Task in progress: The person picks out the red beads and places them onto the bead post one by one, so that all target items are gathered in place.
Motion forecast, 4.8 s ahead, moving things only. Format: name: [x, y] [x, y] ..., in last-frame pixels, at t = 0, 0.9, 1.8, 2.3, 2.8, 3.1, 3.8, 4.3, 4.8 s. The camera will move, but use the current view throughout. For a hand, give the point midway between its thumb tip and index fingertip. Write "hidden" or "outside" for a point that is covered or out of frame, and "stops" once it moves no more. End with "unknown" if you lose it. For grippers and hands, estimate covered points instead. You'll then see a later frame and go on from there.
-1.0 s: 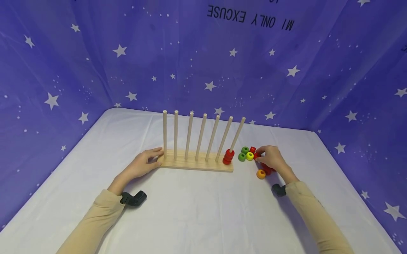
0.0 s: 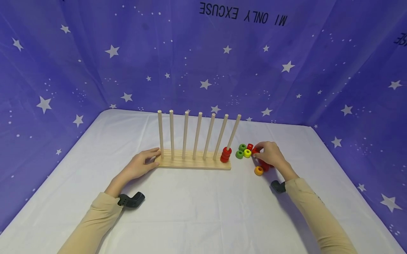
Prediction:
red bead: [255, 151] [255, 146] [254, 138] [253, 129] [249, 125] [248, 119] [245, 113] [240, 113] [237, 117]
right hand: [254, 152] [253, 147] [253, 140] [251, 131] [248, 125] [247, 120] [243, 114] [238, 113] [234, 117]

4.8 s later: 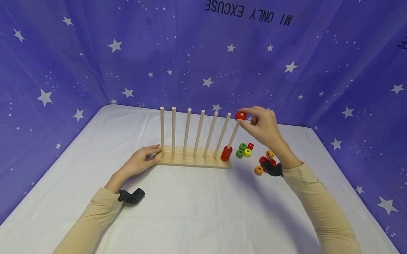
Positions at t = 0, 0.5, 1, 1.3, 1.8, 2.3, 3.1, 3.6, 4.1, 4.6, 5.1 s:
red bead: [240, 116] [239, 121] [237, 126] [235, 129] [233, 137] [230, 143] stops
right hand: [237, 116] [236, 122] [235, 128] [233, 132] [231, 139] [228, 146] [228, 149] [237, 147] [246, 144] [252, 142] [251, 144]

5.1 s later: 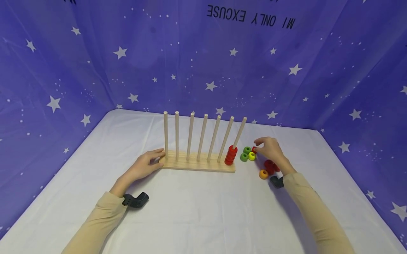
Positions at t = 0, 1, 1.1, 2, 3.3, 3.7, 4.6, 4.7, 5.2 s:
red bead: [254, 150] [256, 149] [255, 149] [256, 149] [258, 129] [257, 125] [256, 116] [256, 115] [251, 114]
right hand: [255, 147] [254, 150] [255, 150] [256, 151] [256, 130] [256, 125] [255, 118] [256, 117] [250, 115]

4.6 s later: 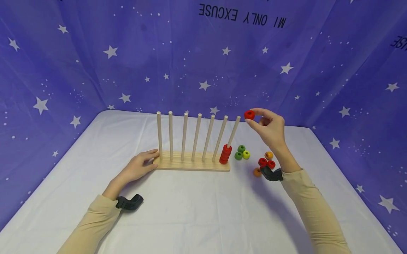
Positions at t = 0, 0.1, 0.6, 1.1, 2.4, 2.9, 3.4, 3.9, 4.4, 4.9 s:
red bead: [249, 115] [249, 114] [245, 112] [239, 117] [235, 126] [232, 133] [231, 138] [229, 142] stops
right hand: [248, 116] [249, 115] [244, 114] [237, 118] [235, 126] [232, 132] [230, 139] [228, 144] [228, 146] [229, 147]

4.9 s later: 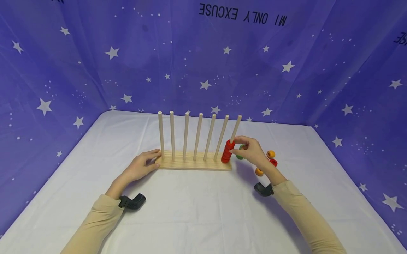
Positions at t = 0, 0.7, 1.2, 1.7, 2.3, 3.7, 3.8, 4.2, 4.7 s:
red bead: [264, 161] [264, 161] [264, 161] [264, 161] [264, 160] [264, 157] [264, 156] [265, 154] [263, 148]
right hand: [230, 147] [248, 145] [259, 150] [264, 156] [265, 160] [264, 158] [264, 157] [264, 155] [262, 151]

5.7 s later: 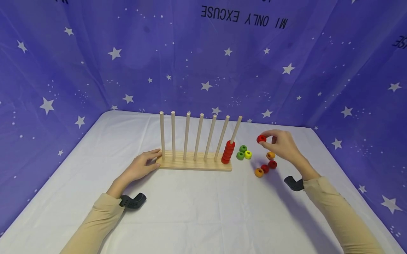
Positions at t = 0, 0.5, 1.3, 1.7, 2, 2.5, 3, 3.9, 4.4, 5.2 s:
red bead: [261, 139] [261, 131] [256, 123] [254, 118] [251, 115] [247, 114] [241, 115] [238, 120] [236, 125] [233, 135]
right hand: [261, 141] [261, 133] [255, 124] [253, 120] [251, 117] [247, 115] [240, 115] [237, 121] [236, 127] [232, 138]

